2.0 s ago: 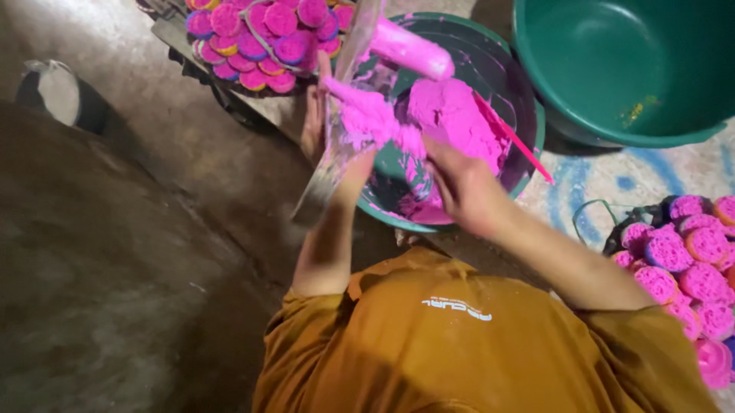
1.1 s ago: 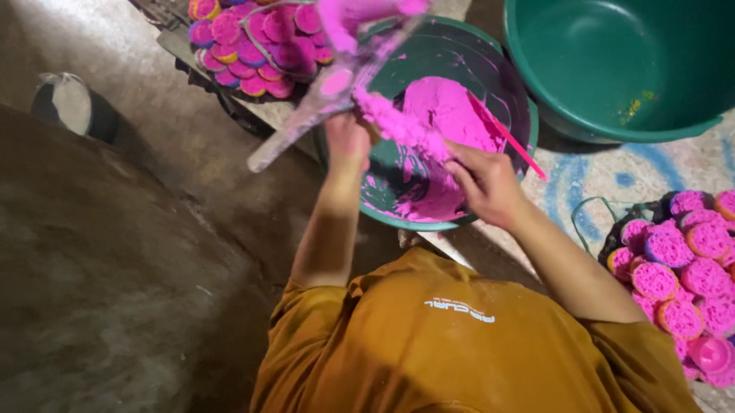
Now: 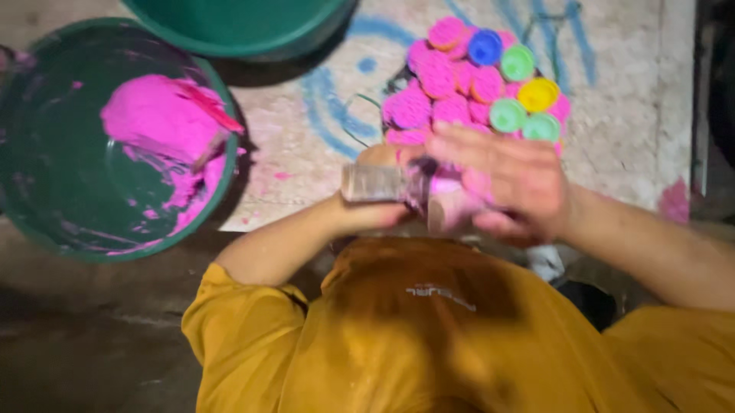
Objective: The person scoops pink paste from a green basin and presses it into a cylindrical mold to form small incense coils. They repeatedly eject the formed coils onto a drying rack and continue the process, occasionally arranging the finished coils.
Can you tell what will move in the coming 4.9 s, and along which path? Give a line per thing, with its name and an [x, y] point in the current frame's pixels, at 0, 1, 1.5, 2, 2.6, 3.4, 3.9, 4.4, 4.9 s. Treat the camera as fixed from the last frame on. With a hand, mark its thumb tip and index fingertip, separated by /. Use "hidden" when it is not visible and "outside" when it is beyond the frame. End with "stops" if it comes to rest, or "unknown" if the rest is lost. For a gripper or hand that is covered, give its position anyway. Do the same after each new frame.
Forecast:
wooden press handle with brass cylinder: [411, 184] [537, 174] [522, 155] [526, 156] [526, 158] [574, 142] [576, 146] [661, 117] [605, 134]
wooden press handle with plunger: [454, 201] [586, 157] [571, 150] [575, 151] [571, 151] [628, 150] [638, 125] [726, 120] [663, 131]
left hand: [451, 207]/[461, 162] [496, 69]/[523, 66] [484, 48]/[513, 54] [491, 39]/[512, 53] [490, 30]/[520, 52] [467, 179]/[504, 133] [528, 19]/[582, 31] [511, 155]/[512, 142] [567, 76]/[574, 47]
right hand: [467, 210]/[450, 161] [625, 188]/[573, 216] [596, 186]/[551, 195] [599, 182]/[558, 202] [599, 181]/[557, 209] [647, 195]/[585, 192] [669, 146]/[611, 185] outside/[647, 159] [705, 169]/[617, 166]

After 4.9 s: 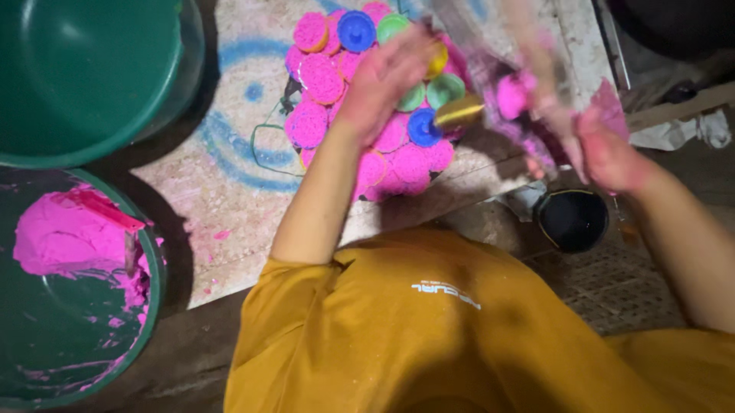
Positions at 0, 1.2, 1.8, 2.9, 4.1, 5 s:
wooden press handle with brass cylinder: [491, 101] [441, 120] [447, 107] [524, 93] [555, 126] [564, 129]
wooden press handle with plunger: [542, 80] [473, 96] [473, 82] [559, 88] [593, 120] [601, 123]
left hand: [423, 68]/[426, 25] [354, 17]/[381, 40] outside/[387, 27] [404, 144]/[407, 124] [453, 161]/[437, 131] [442, 123]/[439, 121]
right hand: [587, 115]/[518, 123] [503, 113]/[517, 151] [501, 103]/[514, 133] [572, 135]/[528, 137] [588, 171]/[541, 171] [596, 173]/[550, 167]

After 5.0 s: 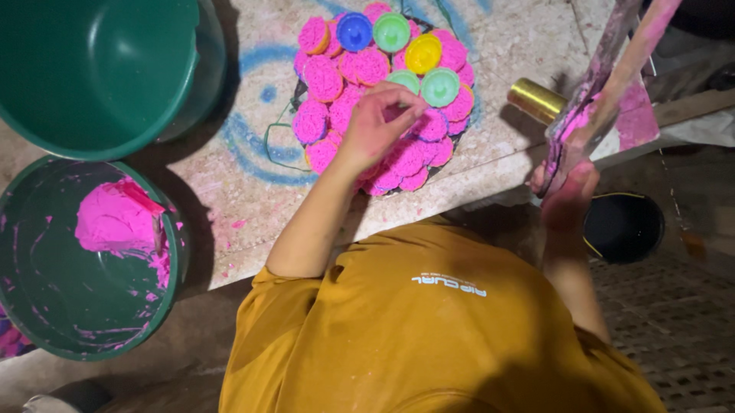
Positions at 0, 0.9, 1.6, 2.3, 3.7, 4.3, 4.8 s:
wooden press handle with brass cylinder: [563, 117] [558, 120] [562, 120] [513, 89] [187, 179] [154, 387] outside
wooden press handle with plunger: [603, 109] [599, 112] [603, 112] [545, 88] [199, 171] outside outside
wooden spatula stick: [158, 235] [158, 235] [158, 235] [156, 230] [76, 292] stops
left hand: [420, 112]/[417, 111] [410, 127]/[405, 124] [414, 122]/[411, 118] [135, 228]/[123, 213] [46, 359]/outside [148, 365]/[158, 363] outside/[105, 403]
right hand: [595, 163]/[551, 159] [590, 170]/[545, 165] [597, 167]/[551, 162] [548, 143]/[508, 146] [217, 213]/[232, 204] outside/[41, 367] outside/[108, 400]

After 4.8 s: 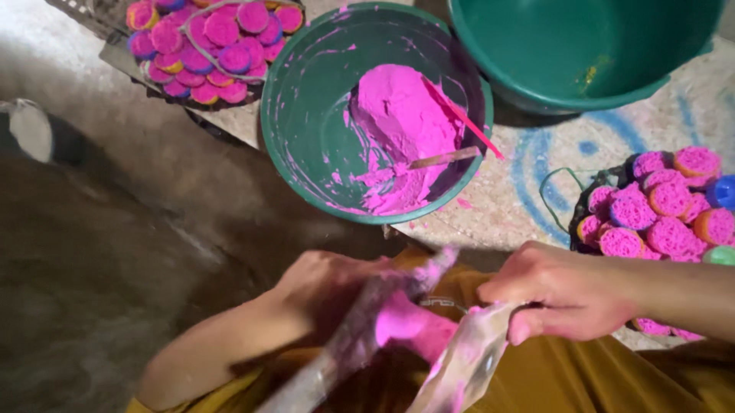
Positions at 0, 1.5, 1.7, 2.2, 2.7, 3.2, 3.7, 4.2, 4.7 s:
wooden press handle with brass cylinder: [365, 321] [317, 199] [317, 206] [325, 206] [328, 194] [317, 170] [388, 172] [340, 128] [339, 117]
wooden press handle with plunger: [471, 356] [291, 126] [287, 132] [299, 133] [308, 124] [303, 99] [423, 118] [343, 47] [327, 32]
wooden spatula stick: [430, 162] [395, 151] [462, 157] [399, 187] [412, 187] [453, 173] [419, 171] [385, 124] [395, 147]
left hand: [366, 298]/[391, 274] [347, 187]/[341, 183] [351, 195]/[343, 188] [357, 201]/[346, 188] [361, 196]/[346, 177] [351, 178]/[329, 152] [410, 177]/[408, 130] [362, 127]/[341, 101] [359, 101]/[321, 58]
right hand: [514, 339]/[516, 317] [415, 150]/[414, 139] [501, 144]/[488, 141] [423, 189]/[398, 180] [437, 186]/[414, 180] [502, 165]/[473, 164] [453, 182]/[442, 164] [435, 180]/[410, 133] [429, 186]/[416, 153]

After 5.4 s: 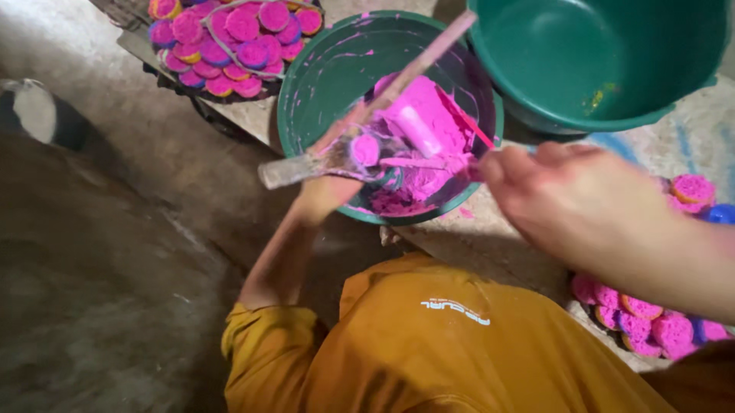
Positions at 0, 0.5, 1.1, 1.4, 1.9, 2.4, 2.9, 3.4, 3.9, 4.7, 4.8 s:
wooden press handle with brass cylinder: [361, 153] [302, 113] [544, 244] [709, 318] outside outside outside outside outside outside outside
wooden press handle with plunger: [390, 92] [305, 57] outside outside outside outside outside outside outside outside outside
wooden spatula stick: [436, 164] [436, 141] [465, 171] stops
left hand: [391, 163]/[390, 125] [308, 108]/[301, 92] [550, 283]/[566, 269] [706, 342]/outside outside outside outside outside outside outside outside
right hand: [510, 189]/[493, 166] [490, 172]/[488, 153] outside outside outside outside outside outside outside outside outside

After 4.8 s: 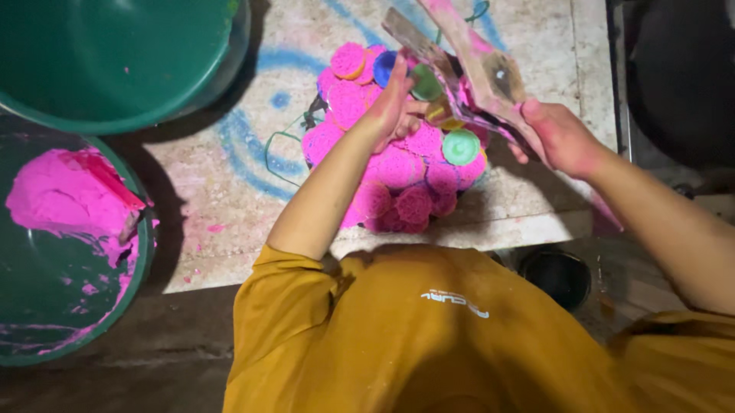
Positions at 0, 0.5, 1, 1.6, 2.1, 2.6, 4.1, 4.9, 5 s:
wooden press handle with brass cylinder: [459, 103] [474, 148] [472, 143] [469, 141] [473, 135] [485, 114] [481, 216] outside outside
wooden press handle with plunger: [496, 78] [516, 124] [493, 120] [489, 119] [495, 113] [510, 92] [507, 182] outside outside
left hand: [401, 63]/[414, 77] [384, 58]/[443, 37] [383, 52]/[412, 72] [390, 56]/[410, 75] [392, 49]/[411, 67] [400, 20]/[427, 43] [443, 302]/[430, 246] outside outside
right hand: [529, 105]/[511, 142] [558, 141]/[528, 178] [528, 135]/[537, 177] [523, 134]/[540, 175] [526, 128]/[539, 162] [544, 111]/[554, 135] [524, 220]/[479, 244] outside outside

